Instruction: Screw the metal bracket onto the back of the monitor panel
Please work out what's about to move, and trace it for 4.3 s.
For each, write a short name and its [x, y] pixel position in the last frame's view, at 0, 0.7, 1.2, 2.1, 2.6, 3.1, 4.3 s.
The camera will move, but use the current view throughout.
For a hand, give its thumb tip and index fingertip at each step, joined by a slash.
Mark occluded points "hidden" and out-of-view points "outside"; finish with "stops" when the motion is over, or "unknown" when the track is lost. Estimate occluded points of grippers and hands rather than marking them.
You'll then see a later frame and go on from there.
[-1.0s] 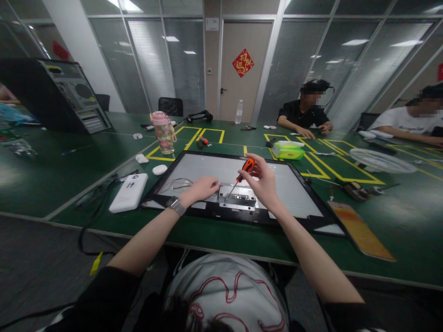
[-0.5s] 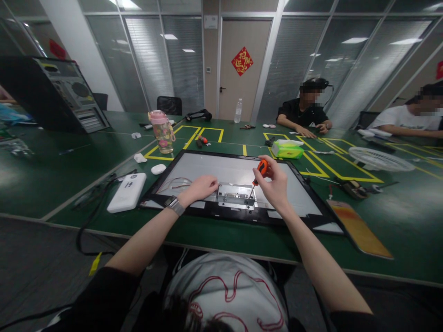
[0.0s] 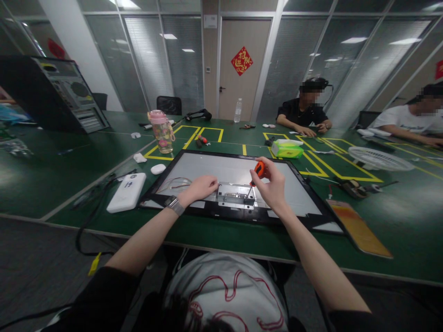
right hand: [254, 172]/[255, 161] [252, 175]/[253, 165] [260, 166]/[257, 163] [268, 161]/[260, 169] [272, 160]/[258, 170] stops

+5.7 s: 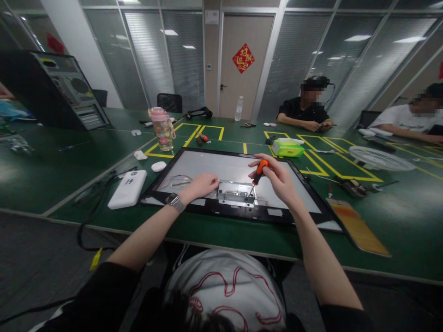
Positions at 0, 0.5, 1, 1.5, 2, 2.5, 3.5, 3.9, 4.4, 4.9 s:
right hand: [262, 167]/[255, 158] [265, 166]/[256, 160] [264, 165]/[259, 160] [259, 167]/[260, 165] [262, 166]/[262, 169] [263, 166]/[258, 159] [262, 165]/[260, 160] [262, 166]/[258, 162] [264, 164]/[257, 162] [267, 163]/[259, 159]

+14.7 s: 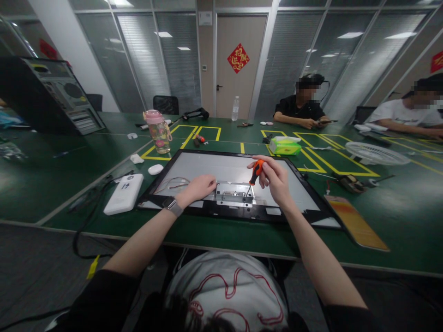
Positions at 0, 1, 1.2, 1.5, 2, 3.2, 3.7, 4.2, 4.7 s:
orange and black screwdriver: [255, 176] [250, 174] [243, 178] [241, 179] [242, 179] [232, 177] stops
right hand: [263, 163]/[254, 158] [260, 165]/[261, 160] [250, 170]/[251, 164] [248, 171]/[249, 166] [249, 172]/[249, 166] [233, 168]/[230, 162] [237, 161]/[227, 156] [240, 165]/[234, 158] [241, 163]/[235, 157]

